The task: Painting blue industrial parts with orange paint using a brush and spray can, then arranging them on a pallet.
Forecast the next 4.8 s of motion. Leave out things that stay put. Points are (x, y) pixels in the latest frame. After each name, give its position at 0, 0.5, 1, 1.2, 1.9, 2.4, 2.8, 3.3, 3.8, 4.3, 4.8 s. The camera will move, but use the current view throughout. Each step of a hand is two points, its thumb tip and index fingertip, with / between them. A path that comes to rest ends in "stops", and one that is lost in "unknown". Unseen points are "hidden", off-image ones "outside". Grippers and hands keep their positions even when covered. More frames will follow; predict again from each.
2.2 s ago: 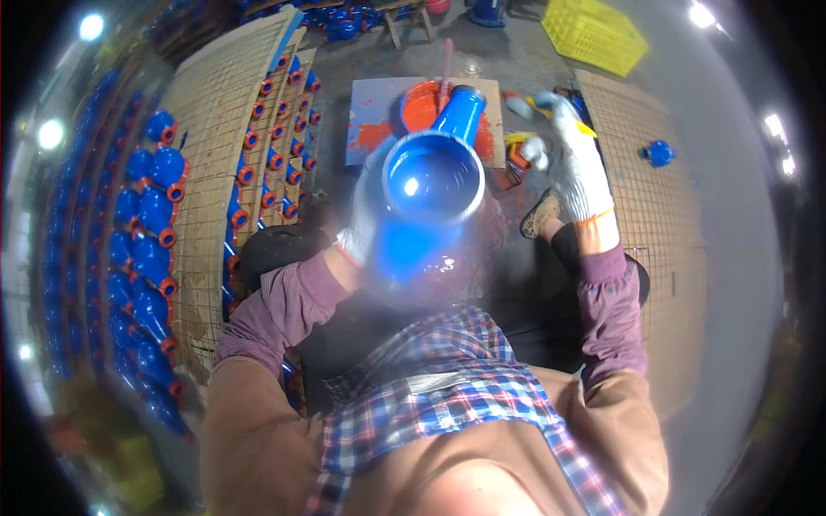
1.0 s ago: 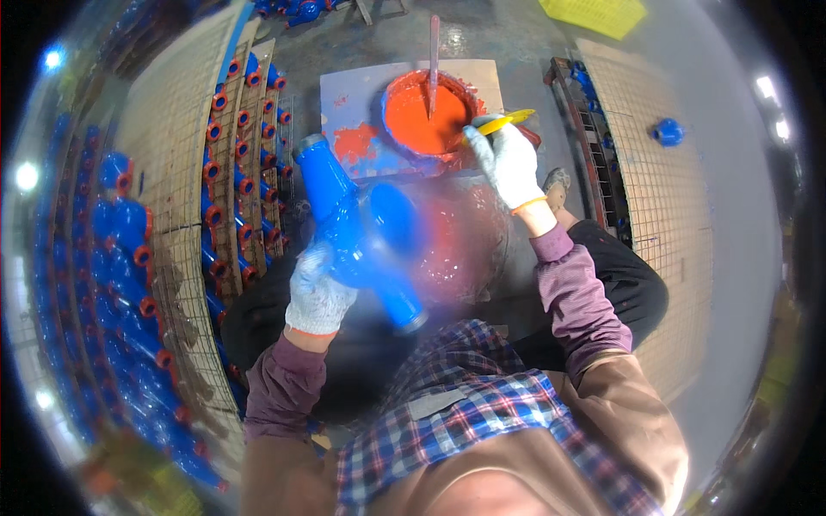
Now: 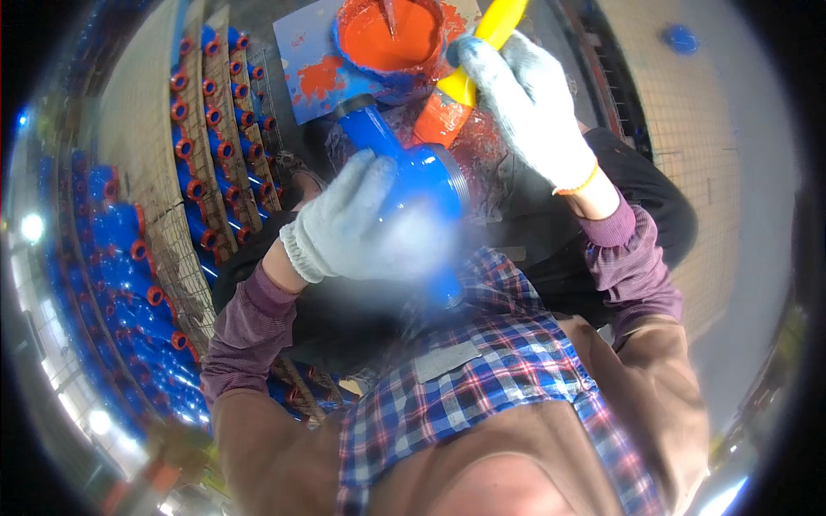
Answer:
yellow-handled paintbrush: (467, 75) (523, 164) (513, 182) (548, 148) (450, 64) (508, 110) (539, 112) (567, 113) (574, 71) (471, 89) (523, 129)
blue valve body: (410, 193) (362, 143) (363, 136) (358, 139) (389, 179) (391, 207) (407, 216) (409, 194) (420, 200) (420, 198) (407, 229)
left hand: (409, 231)/(438, 228) (395, 172)/(343, 114) (296, 112)/(357, 92) (283, 108)/(350, 89) (392, 207)/(392, 144) (398, 203)/(401, 182) (364, 200)/(398, 178) (368, 203)/(411, 168) (369, 155)/(409, 136) (417, 221)/(428, 161) (430, 224)/(422, 179)
right hand: (464, 73)/(457, 44) (496, 172)/(495, 147) (505, 199)/(496, 184) (543, 150)/(540, 133) (438, 61)/(439, 50) (499, 115)/(487, 99) (548, 127)/(543, 106) (577, 124)/(574, 99) (587, 66)/(576, 49) (455, 77)/(471, 78) (508, 131)/(509, 116)

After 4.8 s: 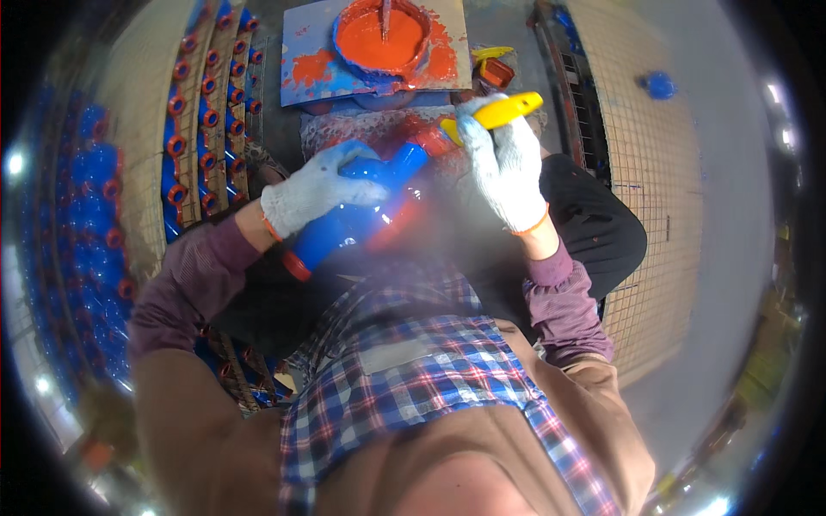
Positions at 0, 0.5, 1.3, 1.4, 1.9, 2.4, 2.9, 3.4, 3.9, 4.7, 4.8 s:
yellow-handled paintbrush: (475, 121) (491, 128) (545, 148) (541, 156) (519, 103) (460, 172) (469, 162) (472, 148) (490, 135) (519, 155) (519, 156)
blue valve body: (359, 206) (354, 189) (373, 198) (375, 195) (350, 176) (359, 182) (364, 207) (359, 191) (349, 198) (334, 153) (328, 144)
left hand: (380, 200)/(381, 165) (343, 174)/(400, 166) (344, 270)/(359, 128) (353, 257)/(366, 140) (352, 196)/(372, 141) (363, 216)/(368, 143) (319, 157)/(360, 161) (341, 171)/(379, 156) (302, 174)/(378, 170) (284, 141)/(381, 130) (277, 135)/(370, 117)
right hand: (461, 121)/(464, 109) (493, 139)/(493, 118) (549, 168)/(554, 138) (541, 180)/(556, 148) (520, 93)/(518, 93) (438, 172)/(445, 155) (465, 173)/(469, 154) (466, 163)/(474, 138) (479, 146)/(485, 120) (522, 168)/(530, 148) (524, 167)/(533, 148)

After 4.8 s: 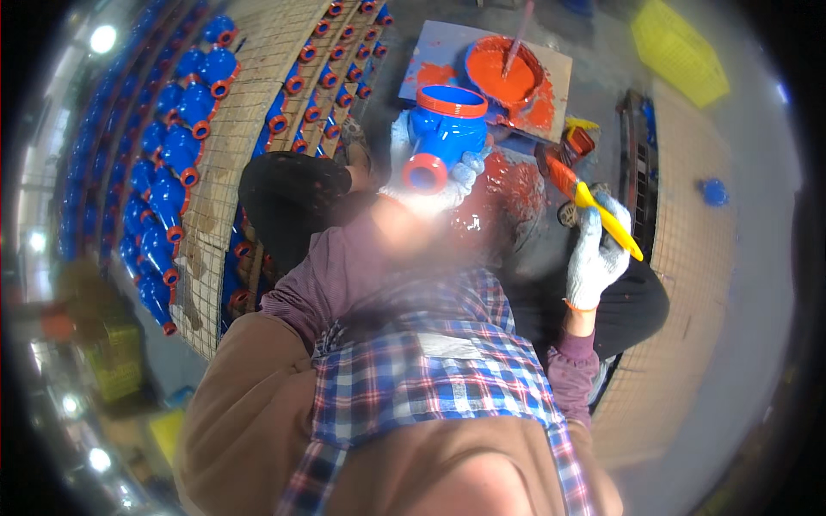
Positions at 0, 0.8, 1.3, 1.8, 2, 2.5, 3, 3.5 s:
yellow-handled paintbrush: (587, 200) (578, 138) (533, 124) (672, 145) (704, 193) (708, 190) (697, 189) (690, 194)
blue valve body: (445, 133) (310, 46) (239, 40) (247, 28) stops
left hand: (408, 107)/(482, 129) (306, 34)/(305, 30) (266, 29)/(248, 32) (315, 47)/(307, 22) (343, 87)/(329, 62) (351, 91)/(331, 79) (362, 94)/(340, 79) (356, 101)/(339, 83)
right hand: (589, 211)/(600, 197) (575, 149)/(579, 132) (524, 133)/(520, 112) (655, 166)/(660, 134) (700, 188)/(697, 178) (698, 195)/(695, 193) (689, 191)/(685, 189) (687, 193)/(684, 198)

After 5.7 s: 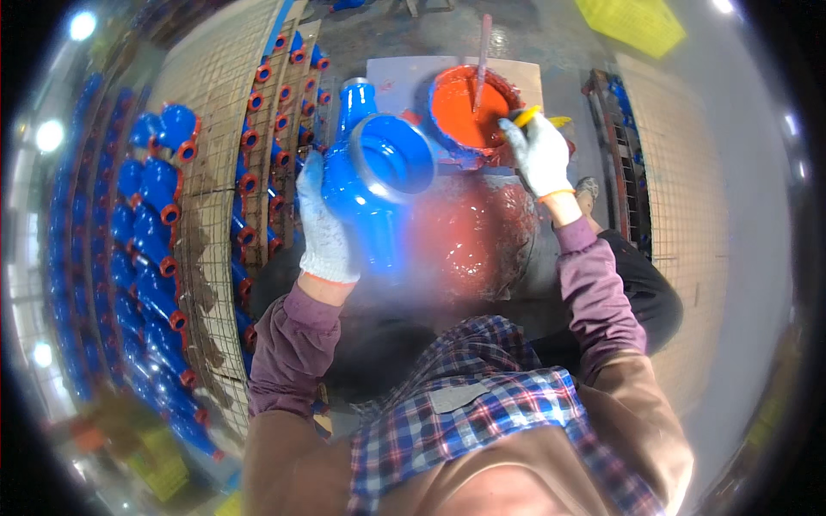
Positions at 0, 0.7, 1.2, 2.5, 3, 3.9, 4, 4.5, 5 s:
yellow-handled paintbrush: (515, 123) (540, 153) (535, 164) (593, 144) (513, 140) (586, 201) (584, 201) (594, 207) (620, 173)
blue valve body: (372, 174) (471, 252) (472, 258) (465, 243) (458, 250) (469, 279) (467, 281) (507, 291) (512, 284)
left hand: (299, 159)/(358, 148) (451, 256)/(484, 249) (451, 268)/(486, 270) (472, 226)/(457, 188) (447, 262)/(456, 204) (417, 258)/(435, 240) (421, 255)/(465, 245) (456, 263)/(490, 233) (458, 220)/(484, 214)
right hand: (503, 124)/(515, 123) (557, 133)/(543, 156) (541, 152)/(532, 144) (600, 137)/(591, 134) (510, 139)/(505, 122) (590, 209)/(589, 191) (586, 215)/(587, 198) (600, 218)/(600, 199) (630, 173)/(622, 157)

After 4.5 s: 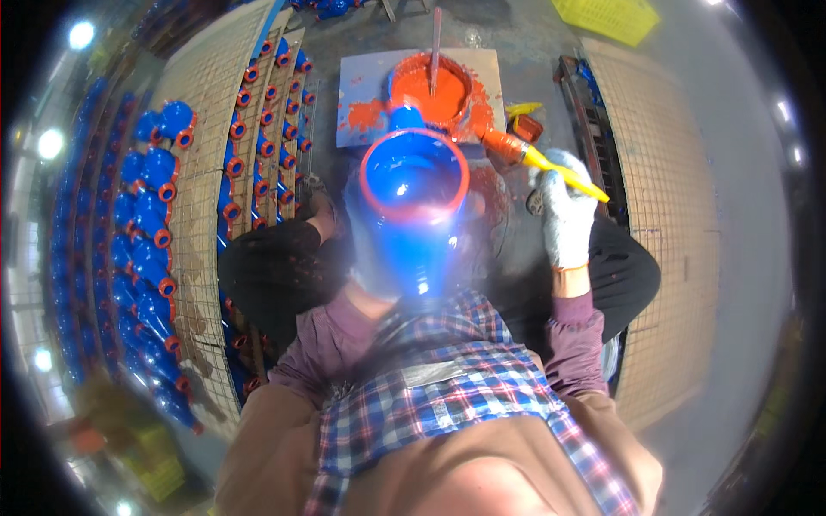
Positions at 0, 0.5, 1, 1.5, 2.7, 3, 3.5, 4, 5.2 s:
yellow-handled paintbrush: (542, 161) (560, 122) (483, 132) (517, 162) (572, 213) (576, 185) (520, 184) (524, 210) (535, 192)
blue valve body: (413, 200) (432, 210) (428, 208) (416, 226) (440, 237) (423, 215) (421, 222) (418, 256) (418, 243)
left hand: (395, 207)/(427, 181) (397, 172)/(429, 172) (421, 240)/(434, 184) (424, 215)/(431, 205) (408, 271)/(422, 188) (407, 236)/(422, 176) (412, 243)/(423, 182) (403, 216)/(425, 214) (391, 202)/(416, 196)
right hand: (549, 171)/(548, 154) (567, 120)/(562, 110) (475, 116)/(485, 122) (510, 159)/(509, 150) (574, 228)/(583, 203) (585, 180)/(582, 169) (505, 186)/(512, 171) (516, 219)/(521, 199) (528, 200)/(531, 179)

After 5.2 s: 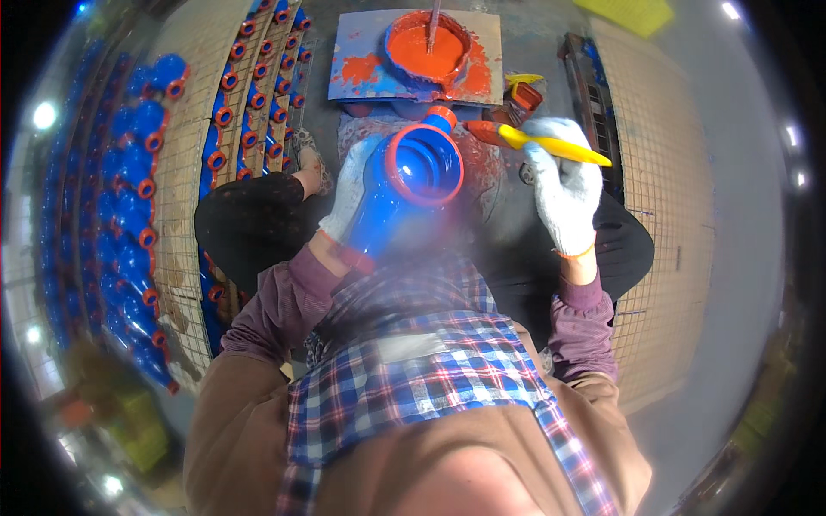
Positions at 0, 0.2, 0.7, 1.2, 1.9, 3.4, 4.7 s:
yellow-handled paintbrush: (532, 142) (520, 139) (515, 167) (454, 219) (521, 99) (542, 68) (496, 47)
blue valve body: (404, 187) (401, 173) (388, 139) (387, 135) (268, 74) (187, 31) (187, 31)
left hand: (379, 147)/(406, 146) (359, 133)/(422, 146) (347, 116)/(403, 117) (343, 120)/(382, 114) (234, 63)/(257, 56) (248, 89)/(241, 63) (208, 266)/(192, 248)
right hand: (524, 150)/(528, 127) (515, 154)/(523, 128) (512, 179)/(524, 156) (461, 234)/(438, 215) (525, 115)/(526, 94) (535, 90)/(536, 55) (497, 36)/(498, 37)

